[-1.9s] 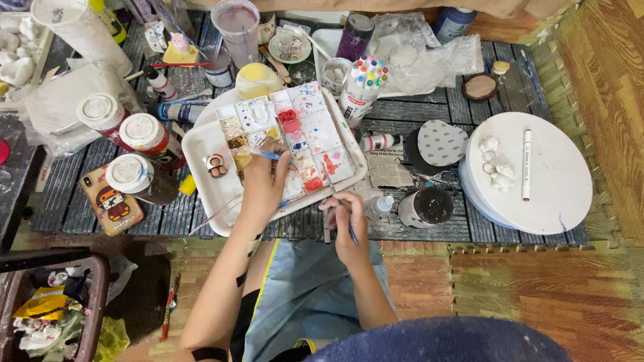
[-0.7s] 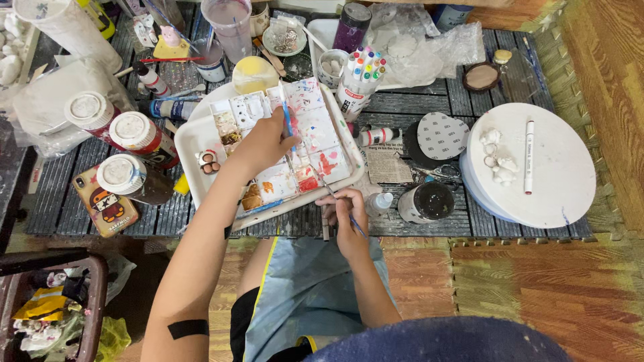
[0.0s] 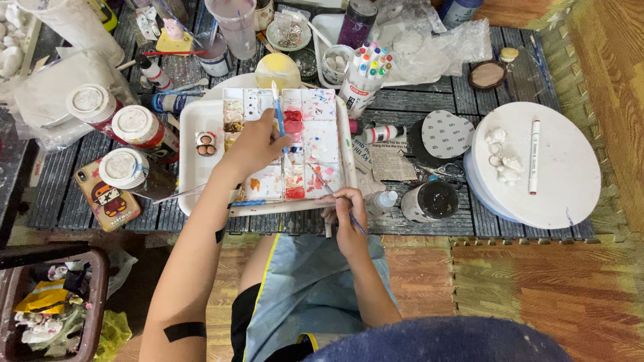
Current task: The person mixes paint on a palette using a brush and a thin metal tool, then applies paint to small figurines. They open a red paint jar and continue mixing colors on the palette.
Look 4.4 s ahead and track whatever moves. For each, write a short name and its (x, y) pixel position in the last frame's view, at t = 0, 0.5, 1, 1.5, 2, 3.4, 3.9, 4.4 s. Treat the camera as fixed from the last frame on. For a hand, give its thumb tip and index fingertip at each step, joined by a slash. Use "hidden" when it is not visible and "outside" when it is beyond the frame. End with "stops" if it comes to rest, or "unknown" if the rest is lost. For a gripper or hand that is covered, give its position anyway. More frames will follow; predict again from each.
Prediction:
paint palette on white tray: (274, 146) (274, 148) (260, 148) stops
light blue tool with white tips: (280, 119) (258, 120) (174, 178) (177, 208) (175, 219) (171, 227) stops
thin dark blue paintbrush: (340, 203) (343, 205) (338, 223) (263, 231) (264, 231) (276, 201) (277, 198) (272, 198)
left hand: (291, 139)/(275, 126) (269, 128)/(255, 128) (196, 180)/(183, 177) (192, 200)/(185, 204) (192, 206)/(185, 209) (180, 218)/(178, 220) stops
right hand: (342, 199)/(337, 196) (343, 199)/(338, 199) (326, 209)/(319, 211) (258, 230)/(259, 226) (258, 229)/(259, 226) (266, 200)/(269, 202) (265, 194)/(269, 197) (259, 196)/(262, 196)

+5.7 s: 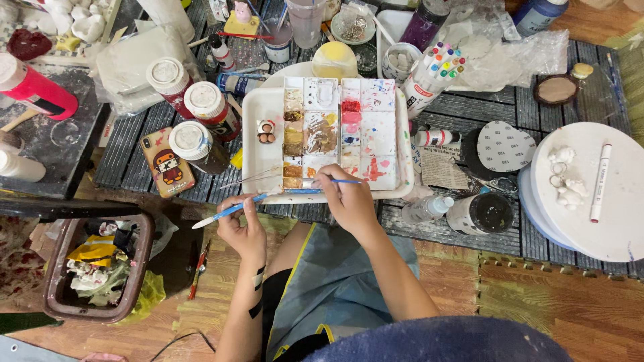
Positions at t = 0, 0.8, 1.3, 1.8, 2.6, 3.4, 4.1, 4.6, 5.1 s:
right hand: (321, 177)/(319, 177) (321, 178)/(319, 177) (325, 172)/(324, 172) (317, 171)/(315, 172) (332, 173)/(330, 171) (326, 170)/(325, 169) (322, 181)/(321, 176) (335, 177)/(330, 177) (333, 183)/(330, 182)

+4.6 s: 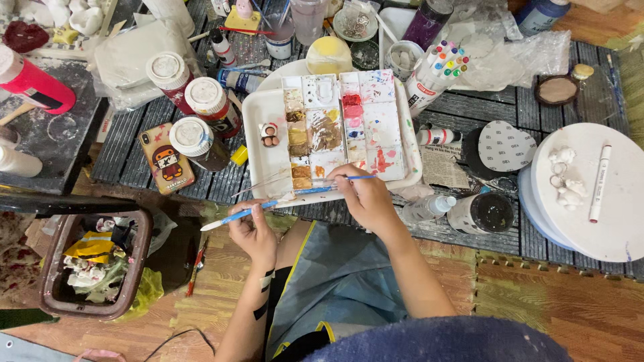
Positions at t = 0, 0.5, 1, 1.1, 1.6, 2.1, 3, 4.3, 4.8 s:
light blue tool with white tips: (247, 212) (247, 212) (248, 212) (248, 213) (249, 214) (248, 215) (249, 214) (275, 228) (282, 237)
thin dark blue paintbrush: (343, 178) (348, 183) (352, 182) (350, 184) (343, 175) (350, 175) (360, 197) (375, 237) (355, 247)
left hand: (256, 206)/(253, 205) (256, 206)/(253, 207) (257, 207)/(253, 207) (257, 207)/(253, 207) (258, 208)/(254, 207) (258, 209)/(255, 208) (258, 209)/(255, 208) (285, 220)/(279, 224) (294, 223)/(284, 228)
right hand: (340, 178)/(335, 178) (337, 184)/(335, 183) (345, 183)/(341, 179) (341, 185)/(340, 181) (335, 177)/(334, 174) (343, 177)/(340, 174) (349, 199)/(350, 194) (371, 233)/(381, 233) (350, 241)/(361, 242)

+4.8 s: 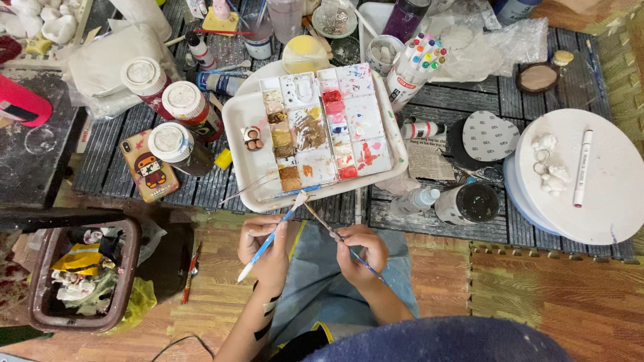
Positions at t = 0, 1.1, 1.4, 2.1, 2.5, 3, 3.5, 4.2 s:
light blue tool with white tips: (272, 237) (276, 237) (277, 237) (278, 236) (233, 233) (300, 240) (391, 171) (429, 124)
thin dark blue paintbrush: (345, 244) (352, 239) (356, 235) (352, 236) (350, 205) (462, 258) (523, 168) (470, 130)
left hand: (283, 223)/(273, 229) (288, 225)/(276, 232) (289, 226)/(278, 231) (289, 226)/(279, 230) (241, 217)/(232, 226) (314, 231)/(308, 229) (405, 172)/(414, 160) (443, 132)/(442, 126)
right hand: (340, 238)/(350, 239) (344, 234)/(355, 232) (345, 228)/(356, 227) (341, 228)/(350, 227) (334, 202)/(338, 199) (456, 245)/(452, 234) (495, 170)/(511, 169) (456, 179)/(472, 141)

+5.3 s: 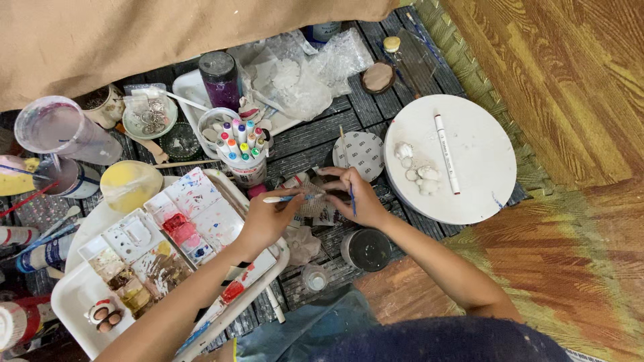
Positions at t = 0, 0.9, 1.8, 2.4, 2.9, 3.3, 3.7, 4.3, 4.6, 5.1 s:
light blue tool with white tips: (288, 198) (290, 202) (292, 197) (295, 194) (291, 190) (292, 192) (293, 190) (288, 190) (286, 196) (261, 208)
thin dark blue paintbrush: (349, 179) (337, 189) (359, 188) (338, 182) (329, 184) (336, 182) (339, 180) (341, 184) (342, 188) (353, 207)
newspaper scrap: (317, 204) (318, 213) (316, 204) (311, 205) (309, 204) (310, 202) (308, 202) (308, 202) (308, 204) (308, 216)
left hand: (301, 199)/(303, 194) (302, 206)/(302, 199) (302, 199)/(302, 193) (304, 197)/(307, 193) (302, 192)/(302, 188) (301, 191)/(301, 188) (302, 190)/(304, 185) (297, 188)/(302, 184) (296, 193)/(301, 190) (260, 203)/(274, 199)
right hand: (328, 197)/(346, 186) (343, 214)/(339, 201) (339, 195)/(356, 191) (321, 209)/(340, 196) (320, 203)/(332, 193) (322, 204)/(339, 194) (321, 200)/(339, 193) (324, 198)/(336, 194) (327, 203)/(334, 199) (332, 211)/(334, 200)

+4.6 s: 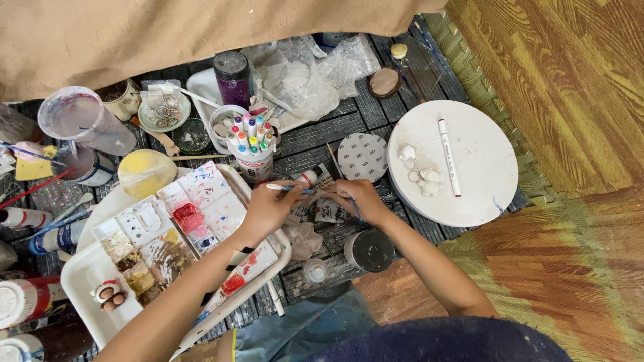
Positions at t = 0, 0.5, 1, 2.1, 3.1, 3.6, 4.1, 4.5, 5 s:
light blue tool with white tips: (292, 189) (268, 198) (216, 252) (202, 323) (247, 278) (231, 283) (233, 281) (238, 278) (232, 281)
thin dark blue paintbrush: (345, 184) (356, 202) (370, 226) (235, 314) (297, 269) (280, 266) (283, 266) (287, 265) (289, 267)
left hand: (301, 186)/(306, 185) (267, 194)/(280, 192) (209, 248)/(227, 249) (213, 328)/(200, 305) outside outside outside outside outside
right hand: (330, 198)/(338, 194) (335, 205)/(338, 194) (334, 238)/(358, 240) (210, 343)/(224, 333) (268, 270)/(289, 273) (253, 269)/(274, 269) (254, 267)/(275, 270) (261, 264)/(280, 267) (262, 269)/(283, 268)

